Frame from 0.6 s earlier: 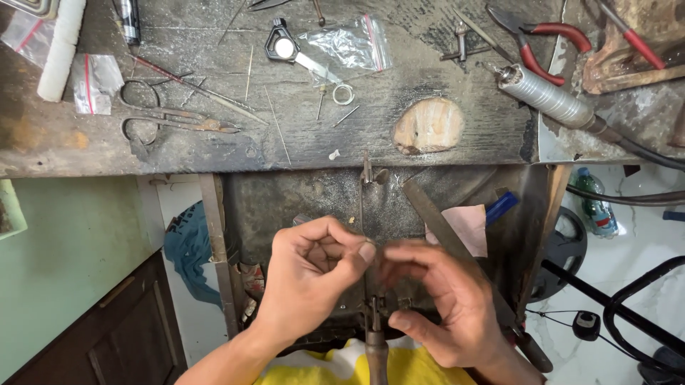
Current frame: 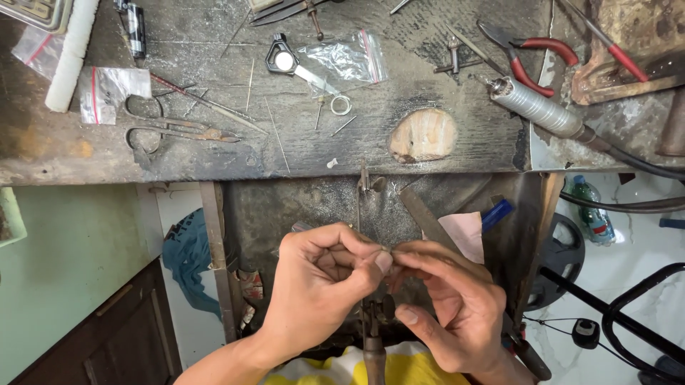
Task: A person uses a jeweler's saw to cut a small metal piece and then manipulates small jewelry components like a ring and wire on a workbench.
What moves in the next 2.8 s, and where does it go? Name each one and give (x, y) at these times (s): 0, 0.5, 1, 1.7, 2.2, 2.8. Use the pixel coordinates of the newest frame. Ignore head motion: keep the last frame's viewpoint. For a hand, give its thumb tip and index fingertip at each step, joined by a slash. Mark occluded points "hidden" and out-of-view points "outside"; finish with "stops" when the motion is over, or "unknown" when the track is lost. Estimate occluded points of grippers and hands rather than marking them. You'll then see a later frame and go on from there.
small metal jewelry piece: (390, 252) (374, 284) (379, 282) (375, 287) stops
left hand: (386, 258)/(376, 270) (369, 271)/(375, 274) (371, 273)/(375, 276) (369, 274)/(372, 277) (370, 277)/(374, 278) (371, 279)/(373, 283)
right hand: (400, 303)/(401, 256) (405, 292)/(400, 254) (404, 290)/(399, 258) (381, 315)/(391, 272) (386, 320)/(388, 281) (382, 317)/(393, 300)

